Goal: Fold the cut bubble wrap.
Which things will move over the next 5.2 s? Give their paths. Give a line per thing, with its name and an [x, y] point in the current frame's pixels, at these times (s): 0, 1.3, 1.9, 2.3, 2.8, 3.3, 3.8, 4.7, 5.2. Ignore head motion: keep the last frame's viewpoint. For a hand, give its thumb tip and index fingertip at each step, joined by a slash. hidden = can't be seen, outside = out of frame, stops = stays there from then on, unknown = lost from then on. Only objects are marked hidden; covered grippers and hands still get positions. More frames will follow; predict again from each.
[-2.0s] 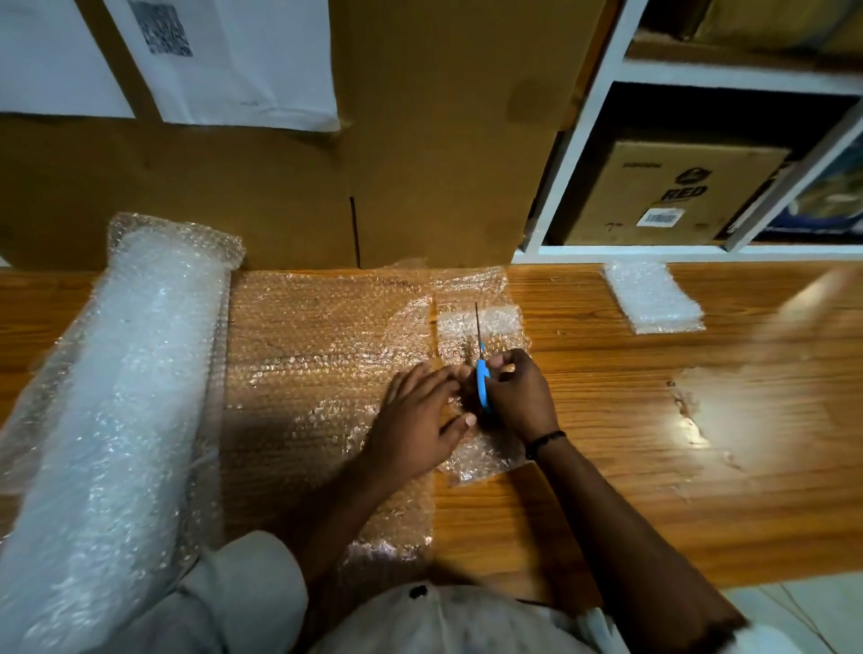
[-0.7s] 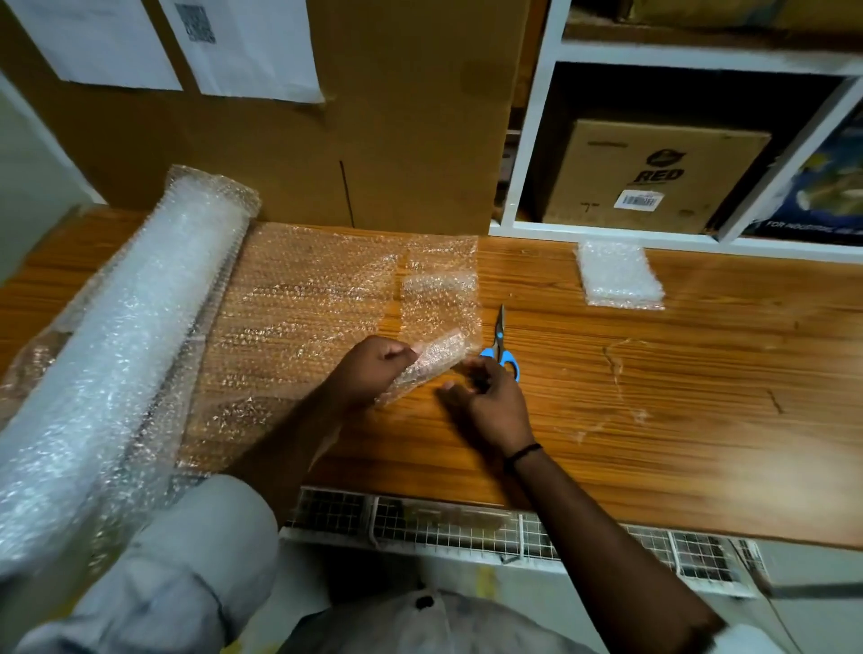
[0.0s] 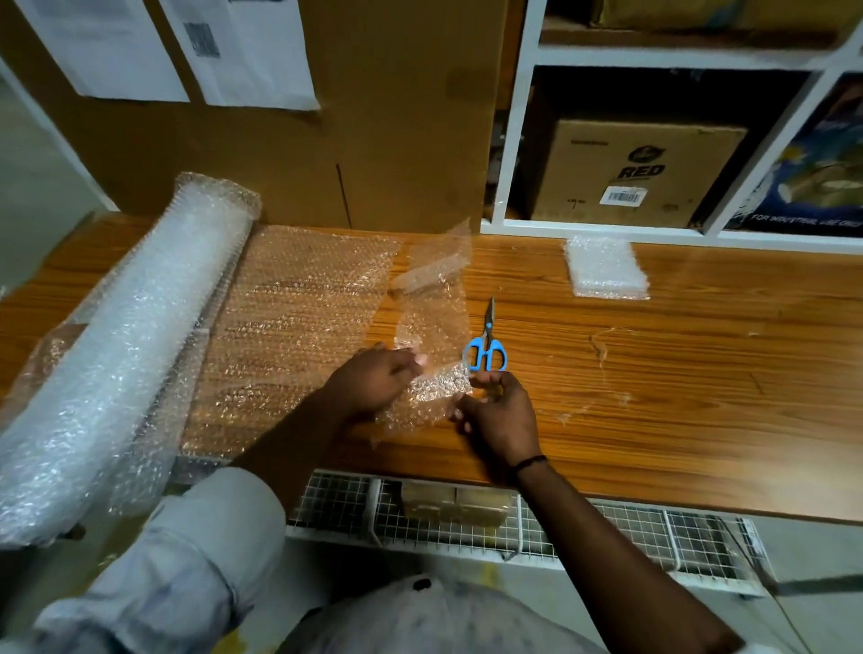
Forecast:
blue-handled scissors: [487, 340] [487, 340] [480, 333] [479, 339] [490, 341] [525, 355] stops
cut strip of bubble wrap: [431, 337] [418, 353] [420, 349] [418, 347] [421, 346] [420, 347] [418, 340] [435, 321] [431, 315]
left hand: [425, 365]/[424, 361] [390, 403]/[388, 396] [408, 418]/[407, 378] [388, 411]/[391, 369] [410, 418]/[416, 375] [432, 438]/[431, 381] [412, 406]/[415, 402] [419, 357]/[419, 313] [421, 343]/[421, 307]
right hand: [458, 399]/[477, 385] [456, 361]/[461, 371] [453, 364]/[472, 345] [437, 391]/[442, 370] [471, 379]/[485, 367] [451, 414]/[463, 382] [432, 433]/[436, 408] [459, 316]/[457, 307] [460, 316]/[465, 295]

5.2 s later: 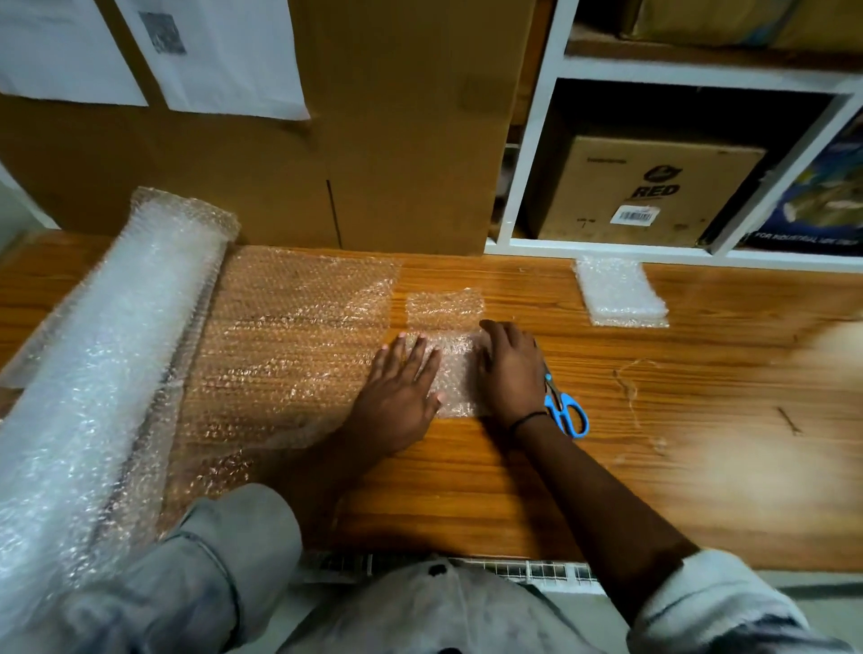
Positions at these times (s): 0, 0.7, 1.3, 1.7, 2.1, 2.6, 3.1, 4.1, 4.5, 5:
cut strip of bubble wrap: [446, 356] [448, 348] [451, 343] [451, 341] [455, 327] [462, 322] [452, 322] [458, 316] [486, 308] [616, 277]
left hand: [441, 393]/[435, 346] [443, 390]/[433, 344] [446, 411]/[452, 384] [444, 366]/[449, 362] [435, 333]/[420, 288] [447, 337]/[444, 301] [445, 343]/[441, 305] [430, 332]/[419, 294] [463, 322]/[447, 288] [586, 278]/[572, 248]
right hand: [480, 356]/[483, 332] [454, 392]/[460, 360] [457, 398]/[462, 365] [479, 383]/[472, 358] [489, 317]/[490, 312] [490, 308]/[492, 289] [465, 326]/[466, 302] [469, 311]/[483, 304] [505, 304]/[520, 285] [635, 276]/[658, 261]

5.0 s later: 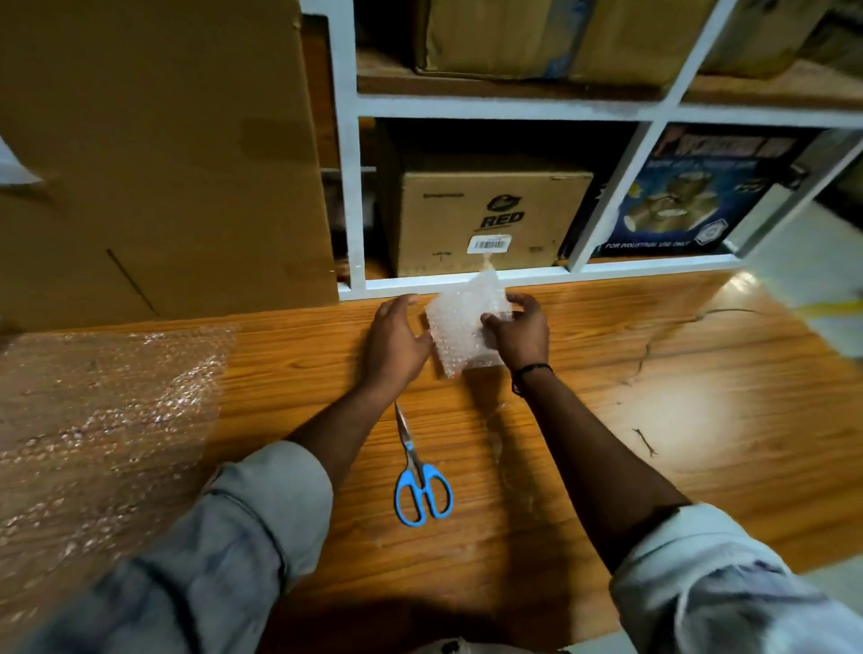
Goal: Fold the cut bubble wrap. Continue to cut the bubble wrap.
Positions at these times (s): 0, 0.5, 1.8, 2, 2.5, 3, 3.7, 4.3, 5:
cut strip of bubble wrap: [468, 321] [483, 313] [481, 320] [491, 313] [478, 313] [486, 317] [478, 322] stops
left hand: [435, 328]/[418, 295] [460, 313]/[444, 294] [471, 314]/[450, 290] [455, 301]/[436, 283] [440, 311]/[435, 285] [441, 303]/[438, 284] [470, 324]/[449, 296] [436, 348]/[408, 316] [315, 460]/[295, 421]
right hand: [486, 318]/[508, 297] [504, 307]/[521, 284] [496, 320]/[481, 296] [494, 358]/[477, 317] [486, 307]/[482, 289] [466, 326]/[468, 303] [472, 325]/[468, 298] [466, 372]/[465, 330] [323, 492]/[334, 435]

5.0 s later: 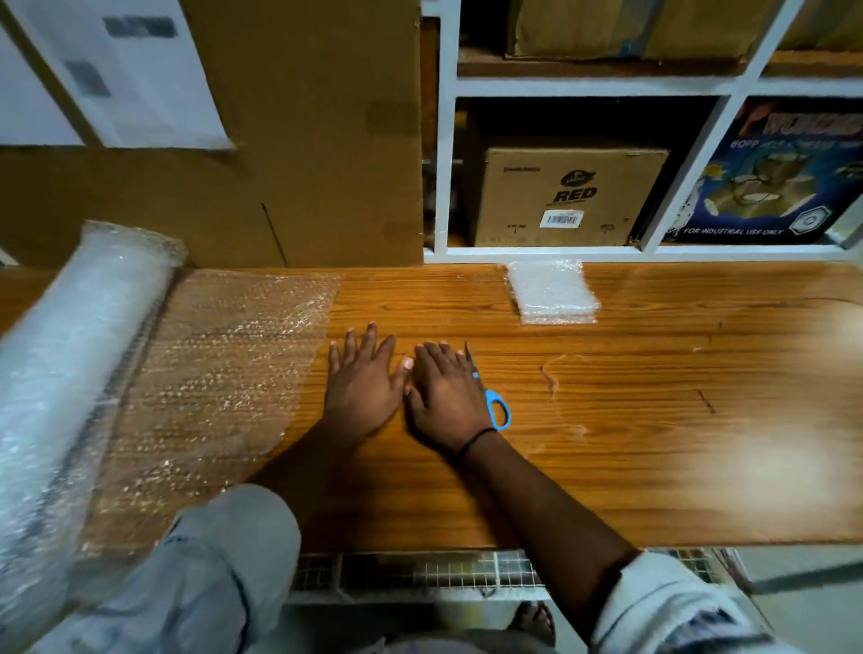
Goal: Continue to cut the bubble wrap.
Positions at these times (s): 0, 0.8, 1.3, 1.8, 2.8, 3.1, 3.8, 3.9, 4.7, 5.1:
blue-handled scissors: [484, 390] [484, 390] [484, 390] [484, 390] [476, 396] [466, 401] [359, 447] [298, 495] outside outside
bubble wrap roll with loose end: [94, 398] [49, 435] [100, 423] [107, 419] [88, 422] [88, 422] [88, 422] [88, 422] [68, 429] [72, 427]
left hand: [401, 364]/[386, 338] [175, 487]/[177, 438] [157, 507]/[154, 449] [171, 501]/[174, 440] [227, 508]/[228, 438] [224, 510]/[227, 439] [222, 573]/[236, 486] [230, 604]/[243, 516] [202, 573]/[217, 557] [207, 573]/[217, 556]
right hand: [405, 390]/[416, 351] [218, 479]/[266, 440] [324, 473]/[336, 429] [321, 468]/[325, 445] [435, 424]/[449, 424] [439, 428]/[462, 420] [325, 506]/[346, 466] [258, 555]/[283, 505] outside outside

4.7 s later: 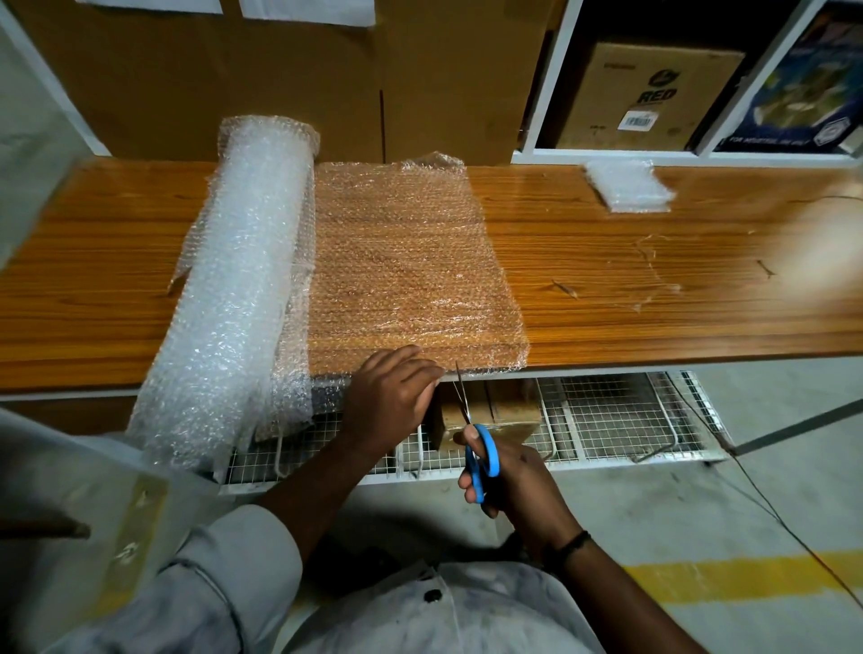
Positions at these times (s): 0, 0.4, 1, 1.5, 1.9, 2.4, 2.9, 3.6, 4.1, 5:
blue-handled scissors: [473, 434] [469, 414] [457, 410] [456, 396] [453, 388] [448, 378] [447, 368] [445, 347] [443, 335] [439, 323]
left hand: [428, 379]/[436, 367] [428, 380]/[435, 367] [428, 384]/[435, 372] [429, 382]/[438, 372] [428, 381]/[440, 372] [425, 380]/[439, 371] [420, 380]/[432, 363] [424, 375]/[429, 369] [425, 373]/[430, 365] [418, 306]/[415, 289]
right hand: [472, 432]/[452, 447] [458, 418]/[451, 437] [447, 424]/[439, 429] [446, 402]/[438, 415] [442, 392]/[436, 408] [438, 381]/[434, 405] [441, 369]/[444, 408] [434, 347]/[436, 380] [435, 342]/[441, 371] [435, 337]/[436, 354]

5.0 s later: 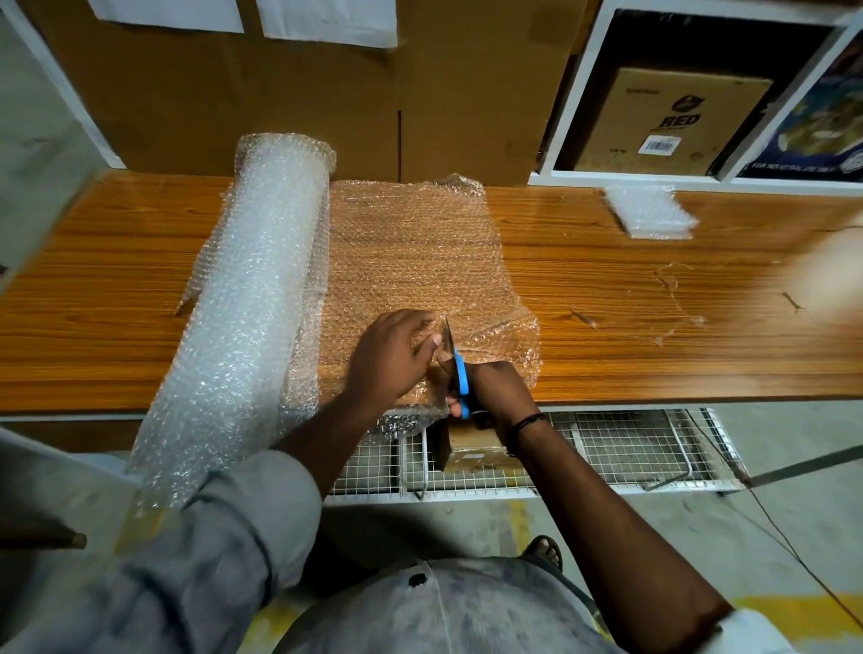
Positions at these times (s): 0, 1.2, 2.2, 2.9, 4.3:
blue-handled scissors: [457, 360] [450, 335] [443, 312] [444, 301] [441, 279]
bubble wrap roll with loose end: [276, 303] [279, 304] [279, 301] [279, 300] [294, 281]
left hand: [433, 336]/[430, 317] [417, 340]/[425, 323] [421, 337]/[423, 321] [433, 331]/[430, 328] [417, 265]/[419, 260]
right hand: [451, 371]/[451, 388] [439, 339]/[440, 362] [439, 318]/[439, 336] [428, 299]/[436, 316] [431, 288]/[431, 301]

